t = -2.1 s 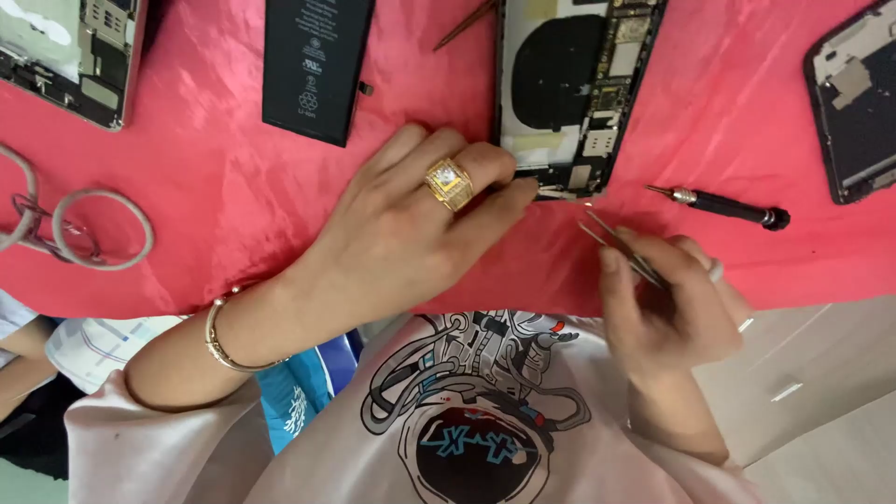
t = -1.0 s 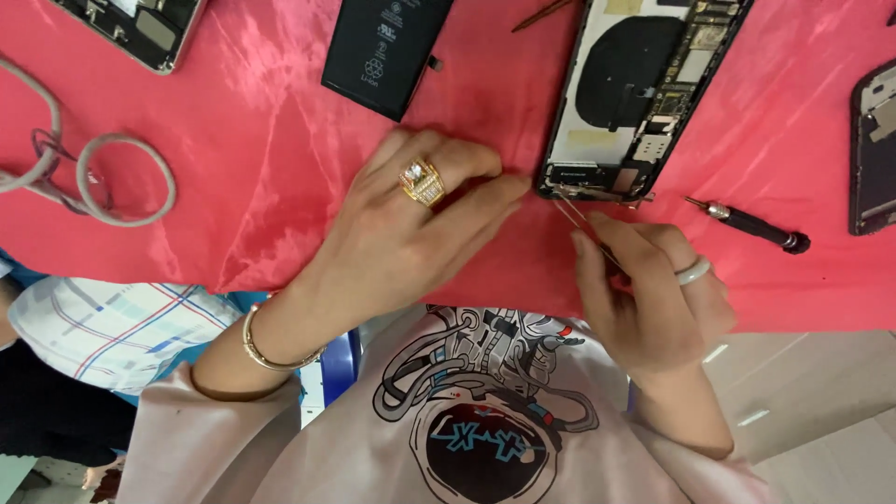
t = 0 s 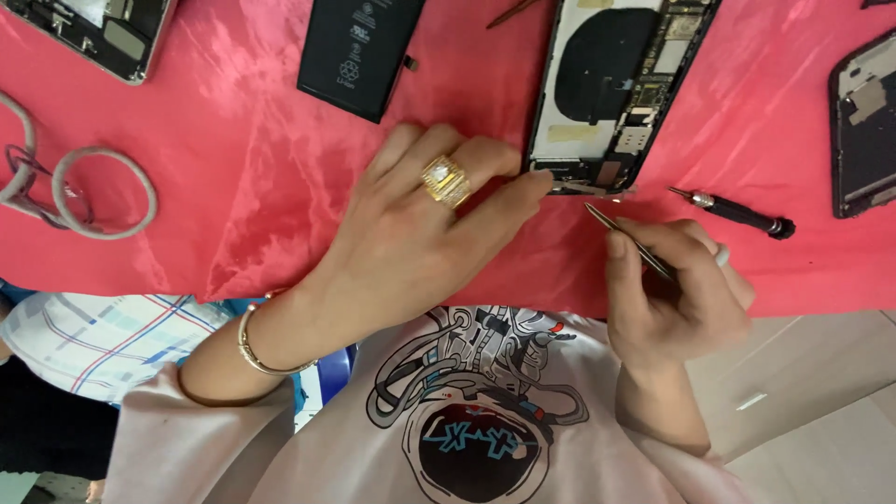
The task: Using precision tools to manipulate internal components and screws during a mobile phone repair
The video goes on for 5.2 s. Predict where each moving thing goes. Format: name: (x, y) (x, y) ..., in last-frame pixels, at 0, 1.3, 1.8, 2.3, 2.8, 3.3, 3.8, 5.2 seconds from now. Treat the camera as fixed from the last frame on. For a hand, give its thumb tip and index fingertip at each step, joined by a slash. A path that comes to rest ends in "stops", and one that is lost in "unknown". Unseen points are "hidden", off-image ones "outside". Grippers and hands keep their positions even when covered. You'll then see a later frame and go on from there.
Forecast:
metal tweezers: (633, 242) (636, 230) (635, 229) (623, 237) (646, 257) (647, 255) (629, 243) (629, 243)
black precision screwdriver with silver collar: (732, 211) (732, 211) (732, 211) (732, 211) (732, 211) (732, 211) (733, 222) (657, 231)
left hand: (517, 171)/(535, 180) (567, 150)/(561, 177) (587, 157)/(563, 175) (595, 153)/(564, 173) (609, 160)/(584, 177) (612, 170)/(610, 172) (588, 178)/(583, 185) (588, 162)/(577, 184)
right hand: (617, 227)/(628, 226) (628, 217)/(634, 215) (625, 215)/(634, 219) (618, 224)/(627, 222) (642, 247)/(658, 240) (638, 255)/(663, 236) (746, 221)/(763, 222) (660, 230)/(664, 223)

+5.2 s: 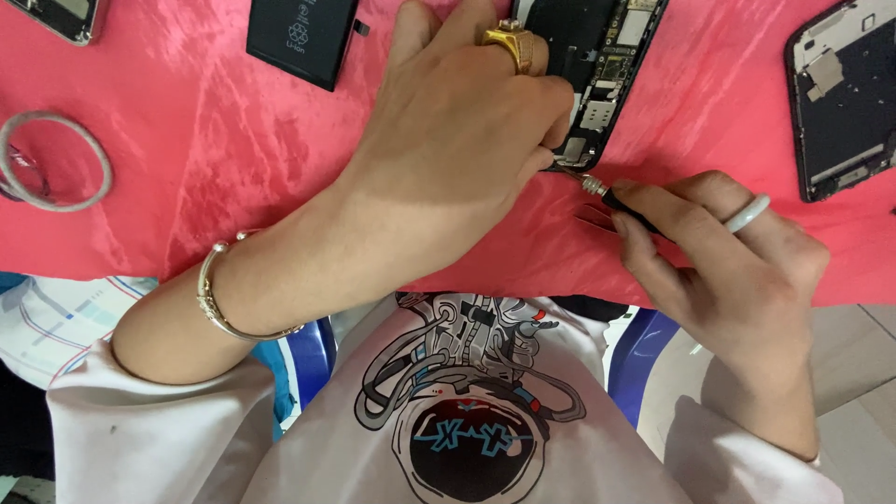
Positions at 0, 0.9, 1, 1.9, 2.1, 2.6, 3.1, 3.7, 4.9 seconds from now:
black precision screwdriver with silver collar: (626, 209) (613, 203) (609, 203) (604, 183) (604, 182) (608, 179) (600, 177) (591, 172) (577, 195)
left hand: (550, 131)/(540, 154) (545, 137)/(535, 166) (546, 129)/(533, 166) (530, 139)/(534, 163) (540, 139)/(537, 166) (553, 149)/(543, 166) (538, 143)/(535, 163) (527, 145)/(517, 156) (505, 202)/(535, 189)
right hand: (625, 203)/(629, 196) (615, 212)/(628, 200) (607, 214)/(629, 186) (598, 200)/(662, 214) (596, 200)/(676, 218) (611, 199)/(653, 190) (603, 199)/(667, 212) (655, 209)/(646, 216) (591, 225)/(640, 240)

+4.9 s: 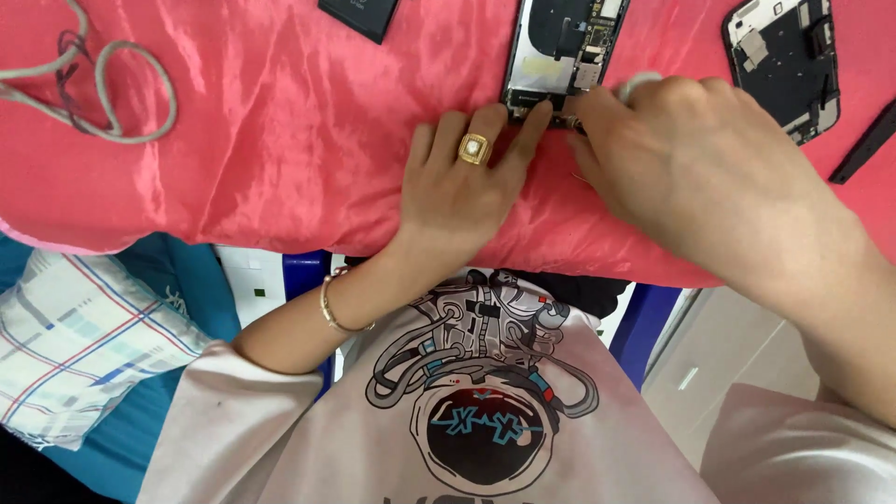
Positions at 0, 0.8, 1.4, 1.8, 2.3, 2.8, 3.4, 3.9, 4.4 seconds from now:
black precision screwdriver with silver collar: (574, 123) hidden hidden hidden hidden (712, 125) (678, 120) (675, 120) (683, 125)
left hand: (518, 125)/(543, 103) (503, 150)/(553, 119) (519, 169)/(558, 126) (521, 176)/(557, 129) (523, 170)/(548, 131) (536, 174)/(552, 128) (599, 151)/(628, 116) (606, 133)/(636, 90) (612, 137)/(644, 99)
right hand: (588, 132)/(627, 143) (631, 134)/(611, 132) (625, 142)/(594, 141) (625, 141)/(613, 147) (612, 135)/(603, 154) (734, 159)/(750, 109) (705, 143)/(718, 110) (704, 141)/(722, 108) (654, 189)/(654, 176)

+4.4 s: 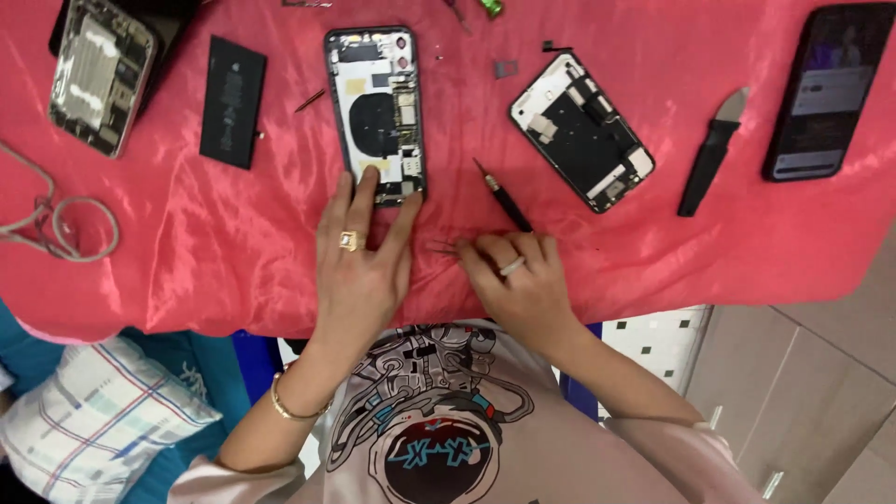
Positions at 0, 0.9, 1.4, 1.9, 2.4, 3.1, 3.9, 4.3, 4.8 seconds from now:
metal tweezers: (459, 251) (496, 265) (606, 195) (614, 172) (612, 160) (615, 168) (503, 252) (470, 282) (462, 285)
left hand: (403, 227)/(419, 196) (403, 230)/(425, 227) (380, 222)/(396, 219) (383, 217)/(396, 213) (384, 216)/(397, 212) (383, 217)/(395, 213) (405, 259)/(404, 239) (373, 273)/(373, 264) (379, 271)/(380, 261)
right hand: (470, 257)/(465, 248) (523, 249)/(509, 219) (614, 173)/(618, 165) (615, 148)/(620, 146) (617, 138)/(621, 132) (616, 143)/(620, 141) (458, 249)/(461, 251) (433, 283)/(433, 268) (428, 275)/(425, 268)

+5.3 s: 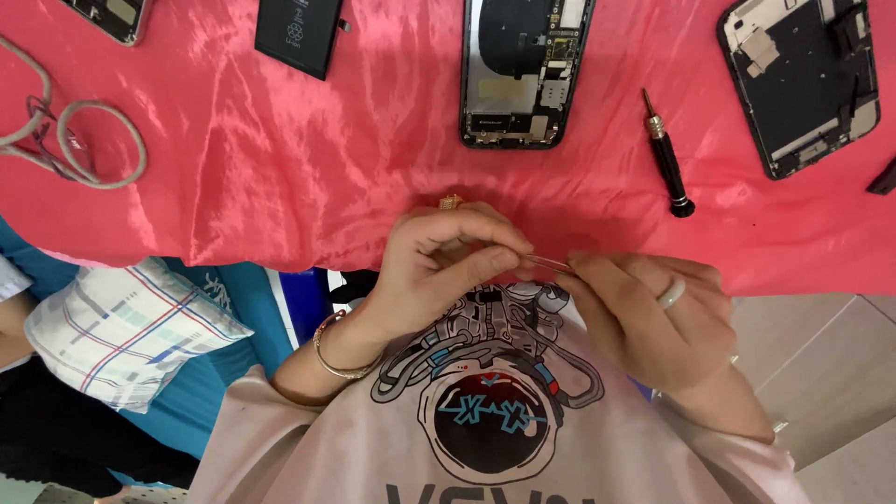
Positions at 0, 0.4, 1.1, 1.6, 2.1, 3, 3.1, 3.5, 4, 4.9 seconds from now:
metal tweezers: (563, 267) (587, 279) (809, 160) (839, 135) (833, 125) (654, 225) (634, 242) (587, 277) (580, 295) (612, 222)
left hand: (511, 257)/(526, 247) (523, 259)/(534, 256) (624, 191)/(624, 179) (645, 175)/(647, 165) (647, 171)/(645, 163) (583, 203)/(582, 201) (575, 210)/(577, 212) (542, 262)/(547, 250) (538, 280)/(544, 266) (513, 202)/(513, 192)
right hand: (556, 278)/(576, 258) (576, 294)/(588, 272) (806, 150)/(822, 144) (830, 133)/(856, 124) (826, 123)/(852, 113) (646, 242)/(666, 210) (619, 253)/(642, 228) (571, 283)/(599, 265) (572, 296)/(595, 279) (593, 219)/(599, 217)

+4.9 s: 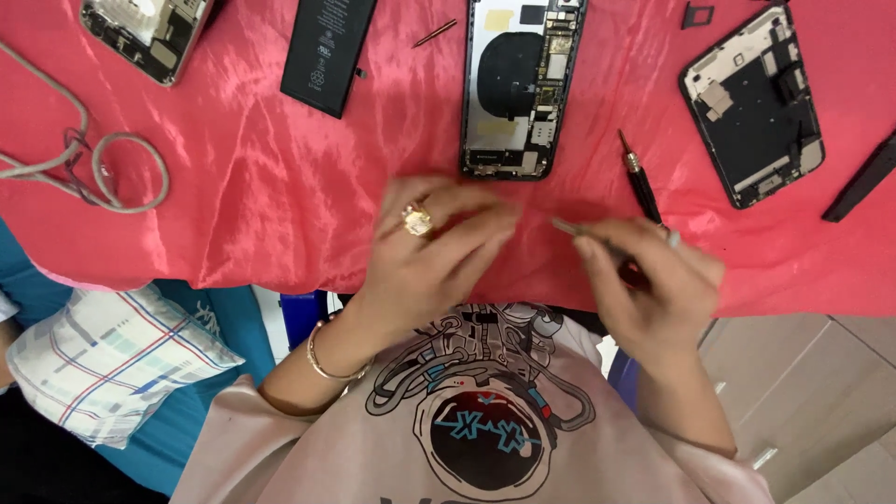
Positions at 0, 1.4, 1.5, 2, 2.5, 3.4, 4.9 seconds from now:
metal tweezers: (596, 241) (602, 183) (605, 183) (610, 189) (619, 199) (605, 226) (575, 165)
left hand: (509, 222)/(509, 213) (509, 174)/(537, 149) (510, 178)/(540, 148) (511, 178)/(543, 152) (505, 187)/(542, 166) (472, 235)/(488, 212) (508, 161)/(531, 134)
right hand: (579, 238)/(585, 237) (590, 173)/(594, 175) (590, 173)/(595, 177) (595, 177)/(596, 179) (602, 186)/(605, 192) (586, 218)/(587, 219) (569, 157)/(570, 160)

